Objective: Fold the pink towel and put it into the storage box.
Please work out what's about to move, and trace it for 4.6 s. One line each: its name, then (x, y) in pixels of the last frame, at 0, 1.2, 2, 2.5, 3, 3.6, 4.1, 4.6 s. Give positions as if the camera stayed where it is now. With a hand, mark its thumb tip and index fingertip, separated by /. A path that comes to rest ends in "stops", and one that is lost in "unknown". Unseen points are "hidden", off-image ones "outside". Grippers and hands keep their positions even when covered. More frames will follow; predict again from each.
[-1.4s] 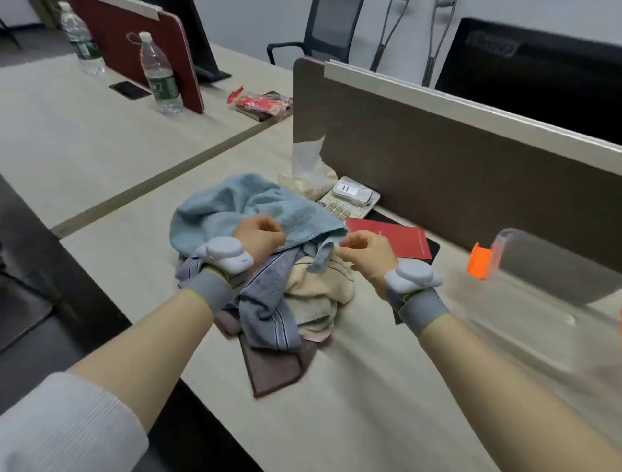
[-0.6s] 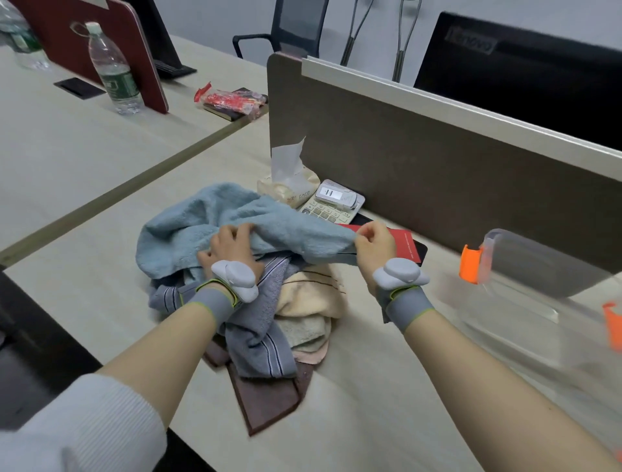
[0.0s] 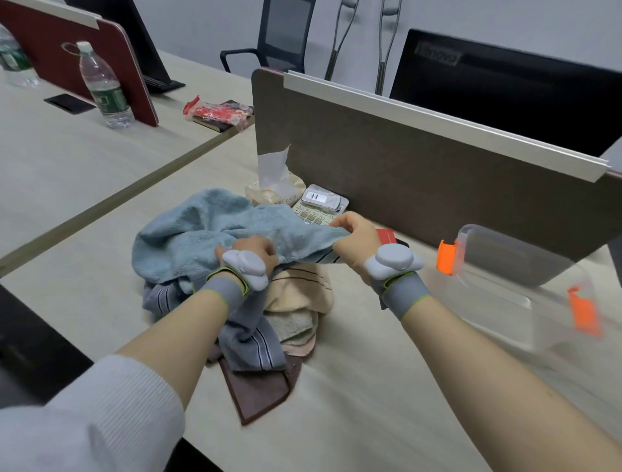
light blue towel: (224, 229) (252, 289) (267, 271) (291, 236) (350, 328) (304, 384) stops
gray-purple striped towel: (248, 331) (248, 331) (248, 331) (248, 331) (248, 331) (296, 324) (242, 293) (307, 226)
cream striped towel: (299, 289) (299, 289) (299, 289) (299, 289) (299, 289) (299, 289) (299, 289) (293, 195)
left hand: (272, 255)/(273, 256) (289, 231)/(293, 223) (269, 211)/(275, 200) (306, 162)/(300, 170) (377, 287)/(369, 275) (272, 310)/(271, 285) (231, 266)/(232, 269) (267, 235)/(253, 218)
right hand: (339, 242)/(328, 230) (332, 275)/(332, 280) (364, 246)/(360, 238) (446, 185)/(435, 166) (486, 290)/(477, 280) (408, 330)/(391, 317) (271, 309)/(278, 275) (383, 197)/(376, 189)

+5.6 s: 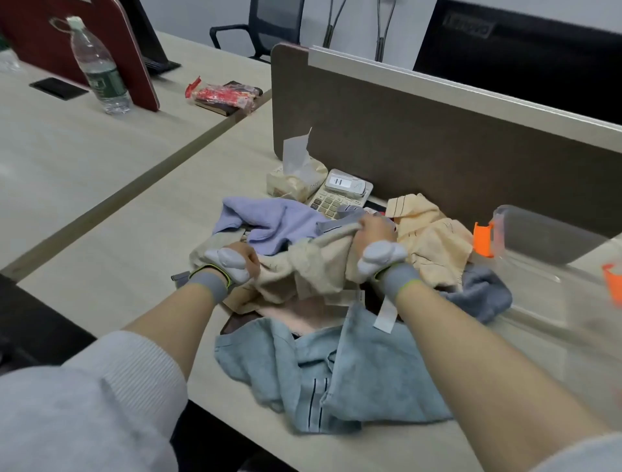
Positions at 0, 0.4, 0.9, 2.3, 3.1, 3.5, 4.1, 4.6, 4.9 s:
pale gray-green towel: (306, 265) (317, 229) (322, 227) stops
pink towel: (303, 314) (303, 314) (301, 281) hidden hidden hidden outside outside outside
tan-yellow towel: (243, 300) (267, 289) (267, 282) hidden (308, 289) stops
left hand: (253, 263)/(252, 264) (268, 274)/(261, 259) (242, 267)/(243, 275) (520, 234)/(530, 202) outside/(621, 287) outside (506, 456)/(489, 434) (454, 355)/(443, 347) (450, 360)/(438, 346)
right hand: (361, 228)/(359, 224) (380, 234)/(380, 217) (333, 273)/(337, 257) (614, 229)/(616, 231) outside outside outside (593, 379)/(574, 368) (588, 387)/(589, 370)

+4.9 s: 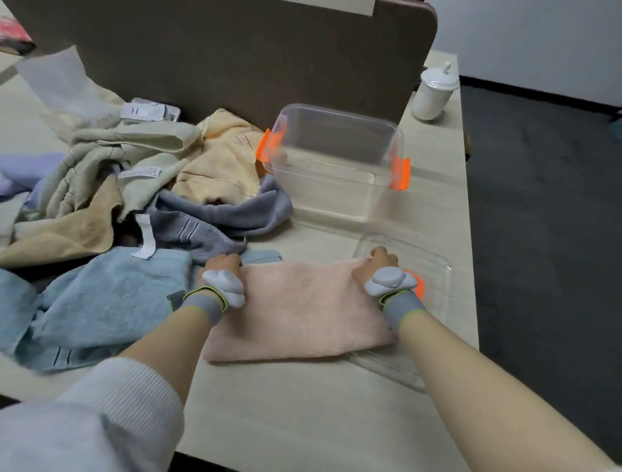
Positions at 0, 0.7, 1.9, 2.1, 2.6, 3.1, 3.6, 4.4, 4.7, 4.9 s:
pink towel: (301, 309) (251, 322) (257, 305) (258, 306) (259, 308) (261, 300) (262, 297) (264, 294) (264, 291) (265, 289)
left hand: (236, 273)/(235, 263) (201, 371)/(189, 358) (217, 390)/(240, 366) (220, 384)/(239, 366) (226, 376)/(232, 374) (225, 363)/(239, 361) (225, 348)/(239, 342) (239, 338)/(233, 336) (231, 352)/(245, 328) (234, 335)/(247, 314)
right hand: (363, 270)/(375, 255) (278, 271)/(277, 242) (244, 404)/(260, 398) (260, 395)/(265, 393) (260, 380)/(263, 392) (246, 386)/(258, 374) (269, 351)/(270, 342) (269, 345)/(269, 341) (272, 348)/(268, 334) (279, 336)/(270, 332)

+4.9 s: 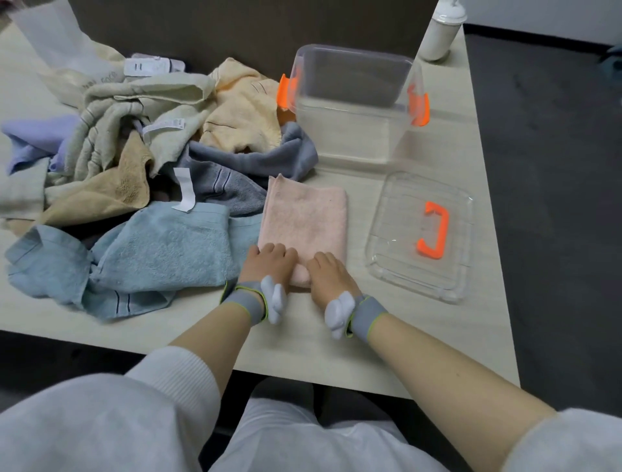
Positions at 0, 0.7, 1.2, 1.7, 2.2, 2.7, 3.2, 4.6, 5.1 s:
pink towel: (303, 231) (301, 226) (305, 225) (305, 216) (303, 212) (299, 214) (330, 106) hidden (310, 90)
left hand: (279, 274)/(287, 257) (284, 262)/(289, 249) (285, 261)/(293, 245) (282, 245)/(292, 224) (290, 219)/(294, 203) (274, 215)/(284, 199) (305, 100)/(315, 91) (293, 66)/(291, 77) (293, 64)/(292, 81)
right hand: (324, 269)/(311, 270) (320, 267)/(313, 261) (312, 270)/(307, 251) (312, 234)/(313, 231) (307, 212)/(305, 210) (310, 228)/(309, 212) (341, 128)/(341, 119) unknown

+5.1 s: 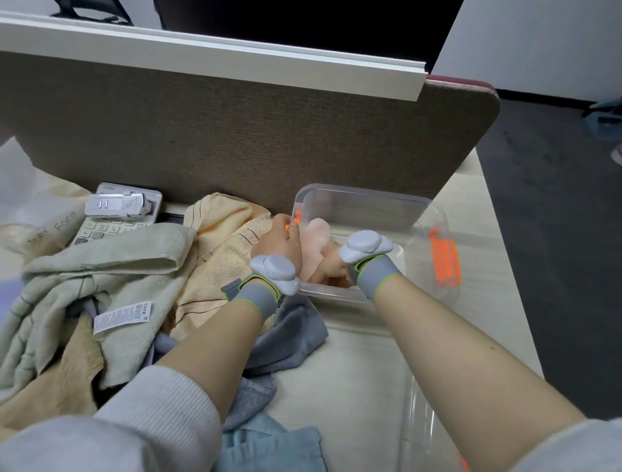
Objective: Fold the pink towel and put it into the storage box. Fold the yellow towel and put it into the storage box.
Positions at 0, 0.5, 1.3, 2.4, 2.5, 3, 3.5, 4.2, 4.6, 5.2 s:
tan-yellow towel: (60, 381) (60, 381) (75, 387) (41, 308) (29, 299) (90, 139) (270, 345) (312, 451) (304, 462) (294, 419)
left hand: (292, 216)/(291, 226) (273, 230)/(276, 227) outside outside outside unknown
right hand: (303, 277)/(306, 263) (308, 261)/(312, 261) (104, 443)/(90, 450) outside outside (259, 20)/(181, 41) unknown

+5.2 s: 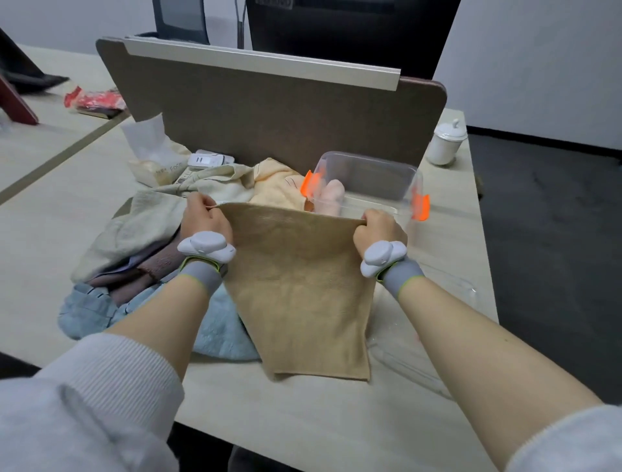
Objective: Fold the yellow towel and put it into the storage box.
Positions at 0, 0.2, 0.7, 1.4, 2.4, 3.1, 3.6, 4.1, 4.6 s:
tan-yellow towel: (301, 290) (298, 270) (313, 221) (312, 262) (300, 261) (311, 341) (313, 329) (324, 312) (321, 320)
left hand: (202, 212)/(212, 203) (191, 189)/(190, 174) (152, 114)/(160, 109) (240, 243)/(245, 242) (254, 270)/(248, 264) (283, 340)/(279, 334) (257, 381)/(267, 380) (282, 362)/(294, 359) (276, 363)/(290, 366)
right hand: (372, 227)/(364, 224) (383, 202)/(377, 199) (432, 153)/(435, 157) (388, 262)/(378, 248) (372, 256)/(361, 254) (341, 336)/(330, 325) (276, 414)/(283, 403) (318, 374)/(316, 372) (323, 382)/(321, 393)

